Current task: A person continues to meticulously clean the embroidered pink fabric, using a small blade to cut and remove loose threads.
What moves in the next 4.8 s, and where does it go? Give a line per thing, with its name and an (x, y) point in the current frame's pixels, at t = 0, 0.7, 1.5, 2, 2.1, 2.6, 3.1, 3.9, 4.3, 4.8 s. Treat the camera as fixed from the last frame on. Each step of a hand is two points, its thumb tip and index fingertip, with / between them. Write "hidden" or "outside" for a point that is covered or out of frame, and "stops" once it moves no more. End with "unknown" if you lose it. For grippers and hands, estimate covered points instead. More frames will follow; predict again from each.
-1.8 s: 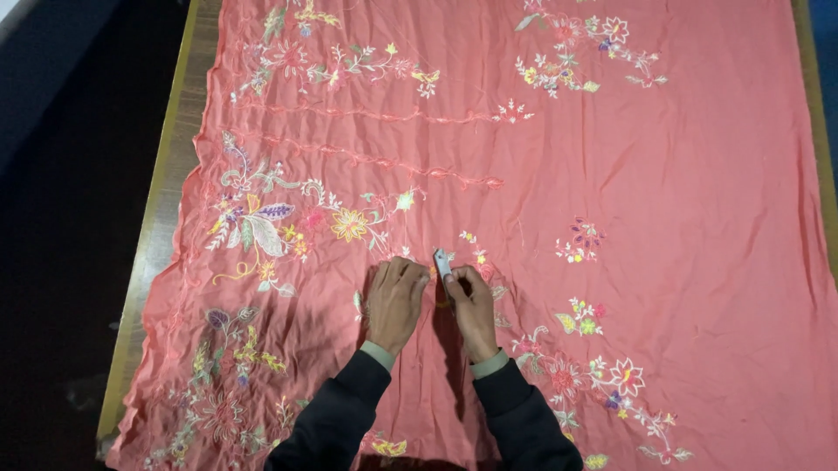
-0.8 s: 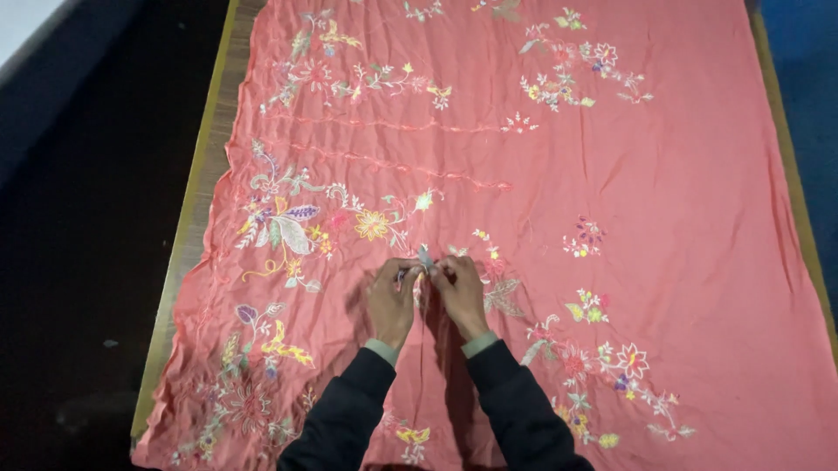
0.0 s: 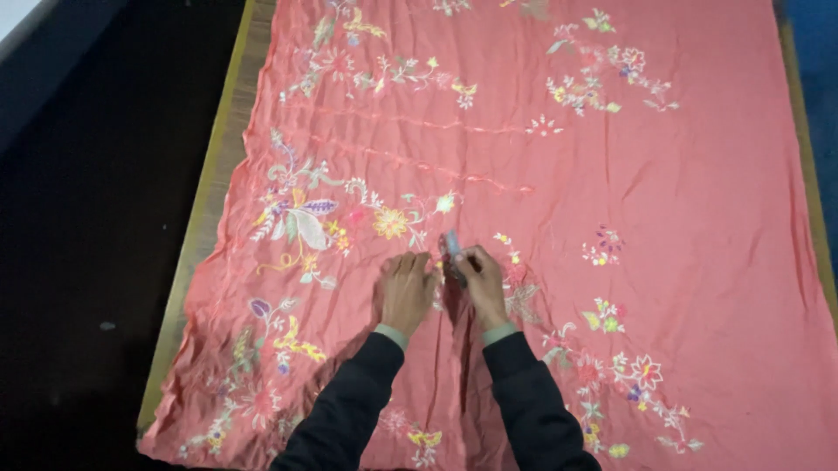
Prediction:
small metal blade: (453, 246) (443, 256) (484, 234) (469, 221) (462, 212) (449, 243) (457, 254) (461, 206) stops
left hand: (434, 272)/(430, 259) (422, 258)/(427, 260) (443, 241)/(439, 236) (439, 228)/(440, 231) (441, 231)/(442, 231) (430, 239)/(432, 232) (388, 270)/(380, 247) (412, 208)/(412, 206) (411, 216)/(409, 209) (412, 220)/(416, 218)
right hand: (459, 254)/(458, 257) (449, 266)/(451, 267) (489, 245)/(489, 250) (474, 233)/(474, 237) (466, 221)/(468, 224) (459, 253)/(458, 257) (468, 265)/(466, 269) (464, 215)/(465, 221) stops

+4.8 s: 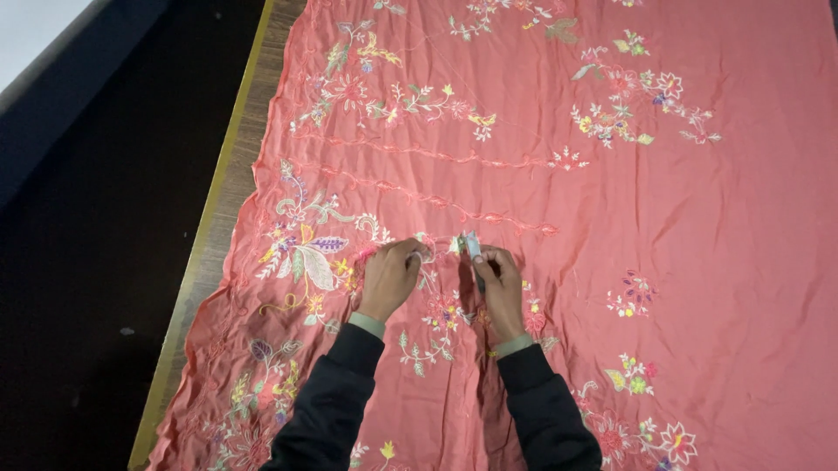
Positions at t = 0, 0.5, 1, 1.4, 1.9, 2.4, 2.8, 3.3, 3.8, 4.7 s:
small metal blade: (473, 246) (427, 239) (466, 233) (416, 247) (415, 248) (421, 249) (398, 253) (386, 261) (380, 244) (381, 246)
bunch of loose threads: (416, 256) (418, 260) (412, 266) (374, 258) (367, 261) (369, 262) (371, 263) (367, 261) (337, 252) (300, 249)
left hand: (420, 258)/(424, 255) (414, 262)/(424, 259) (409, 270)/(422, 269) (369, 255)/(378, 247) (363, 263)/(375, 251) (381, 265)/(379, 263) (376, 265)/(379, 260) (370, 259)/(375, 258) (338, 250)/(339, 246) (306, 249)/(297, 246)
right hand: (479, 258)/(479, 266) (437, 245)/(438, 242) (473, 244)/(472, 242) (426, 258)/(423, 256) (423, 259)/(422, 262) (428, 262)/(426, 261) (404, 261)/(402, 259) (390, 265)/(384, 260) (390, 252)/(385, 247) (391, 257)/(386, 248)

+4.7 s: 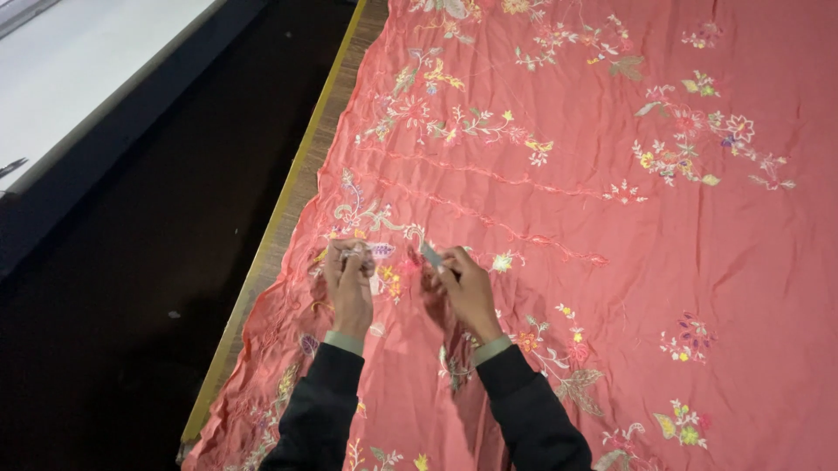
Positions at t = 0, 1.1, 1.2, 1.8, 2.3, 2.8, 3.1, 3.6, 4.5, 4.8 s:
small metal blade: (432, 256) (462, 254) (462, 253) (416, 243) (399, 241) (379, 253) (381, 205) (364, 204) (416, 233) (420, 232)
pink embroidered fabric: (580, 267) (580, 267) (580, 267) (580, 267) (568, 265) (558, 255) (553, 246) (538, 240) stops
bunch of loose threads: (357, 251) hidden hidden (388, 231) (382, 221) (364, 203) (354, 194) (321, 191) (357, 227) (357, 227)
left hand: (362, 252)/(355, 248) (390, 231)/(393, 236) (384, 237)/(392, 236) (386, 238)/(393, 231) (392, 224)/(400, 220) (376, 203)/(384, 197) (361, 194)/(368, 189) (330, 189)/(336, 187) (357, 231)/(359, 222) (358, 231)/(358, 226)
right hand: (440, 269)/(436, 259) (465, 267)/(468, 258) (465, 267)/(468, 257) (420, 256)/(421, 248) (404, 253)/(404, 246) (387, 257)/(383, 257) (383, 218)/(384, 209) (368, 219)/(366, 203) (421, 247)/(420, 237) (422, 247)/(421, 241)

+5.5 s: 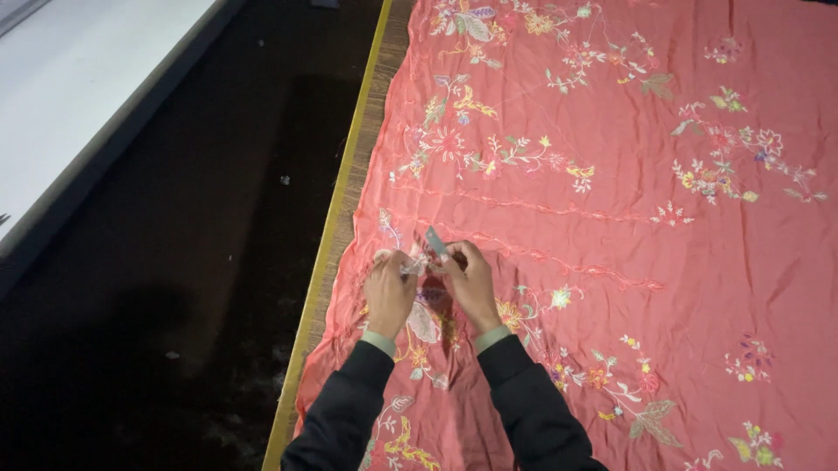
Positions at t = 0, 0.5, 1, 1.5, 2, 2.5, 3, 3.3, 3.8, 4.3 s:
small metal blade: (436, 243) (417, 251) (422, 258) (399, 269) (396, 275) (407, 265) (398, 288) (428, 290) (434, 260) (388, 273)
bunch of loose threads: (410, 267) (404, 271) (394, 276) (371, 285) (369, 290) (364, 294) (364, 304) (367, 296) (381, 288) (359, 295)
left hand: (411, 272)/(408, 268) (410, 273)/(411, 269) (403, 275)/(406, 271) (385, 273)/(384, 270) (386, 277)/(384, 279) (386, 281)/(381, 282) (386, 288)/(380, 288) (375, 283)/(376, 283) (390, 287)/(387, 283) (371, 284)/(372, 280)
right hand: (443, 256)/(445, 254) (425, 264)/(425, 260) (431, 273)/(430, 267) (403, 285)/(406, 278) (403, 281)/(401, 273) (418, 279)/(412, 266) (405, 298)/(400, 289) (435, 300)/(432, 289) (437, 273)/(436, 273) (394, 285)/(395, 279)

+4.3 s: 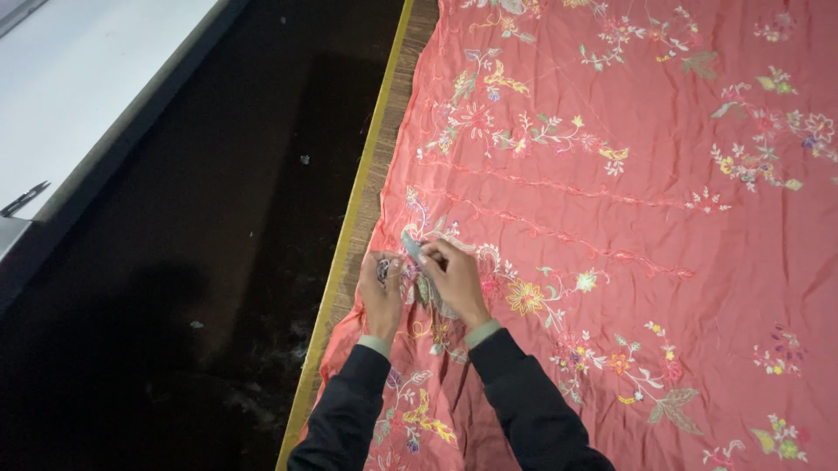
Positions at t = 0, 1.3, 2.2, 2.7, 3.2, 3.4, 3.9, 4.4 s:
small metal blade: (412, 249) (470, 258) (475, 261) (468, 288) (433, 333) (438, 326) (450, 284) (720, 312)
pink embroidered fabric: (634, 260) (617, 296) (617, 296) (617, 296) (617, 296) (617, 296) (617, 296) (696, 360)
bunch of loose threads: (384, 268) (224, 215) (271, 296) hidden hidden hidden hidden hidden
left hand: (396, 259)/(397, 255) (260, 265)/(252, 208) (437, 298)/(446, 293) (415, 317)/(413, 314) (416, 313)/(422, 314) (396, 289)/(404, 288) (373, 267)/(381, 264) (409, 263)/(417, 245)
right hand: (418, 261)/(419, 254) (480, 271)/(478, 265) (483, 274)/(481, 270) (481, 302)/(479, 306) (446, 339)/(439, 331) (452, 330)/(445, 325) (462, 300)/(461, 287) (720, 328)/(721, 331)

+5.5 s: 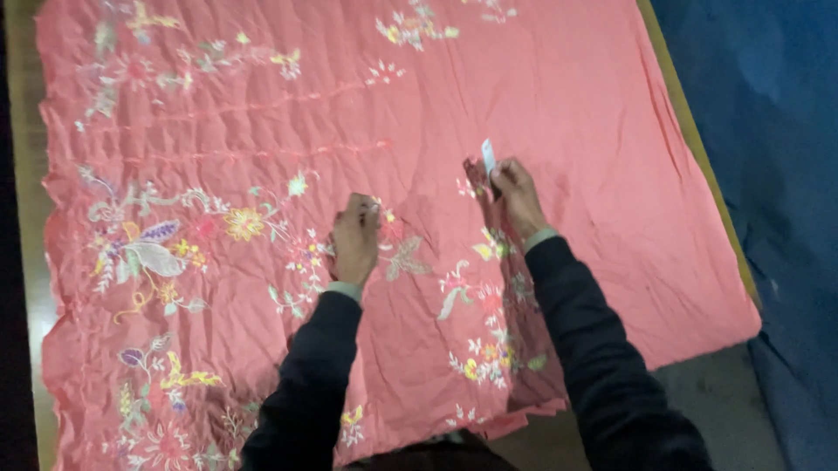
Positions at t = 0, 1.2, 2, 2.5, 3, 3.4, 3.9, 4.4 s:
small metal blade: (488, 158) (509, 210) (491, 140) (470, 297) (441, 308) (418, 212) (373, 94) (360, 91)
pink embroidered fabric: (380, 216) (385, 123) (394, 138) (389, 172) stops
left hand: (374, 209)/(376, 209) (175, 312)/(172, 313) (90, 271)/(90, 280) (213, 279)/(212, 276) (229, 299)/(240, 290) (186, 309)/(195, 314) (137, 312)/(170, 322) (119, 332)/(157, 331)
right hand: (495, 172)/(495, 173) (511, 221)/(519, 213) (495, 150)/(500, 149) (475, 318)/(479, 314) (448, 322)/(454, 333) (424, 223)/(430, 236) (383, 103)/(386, 104) (375, 100)/(375, 97)

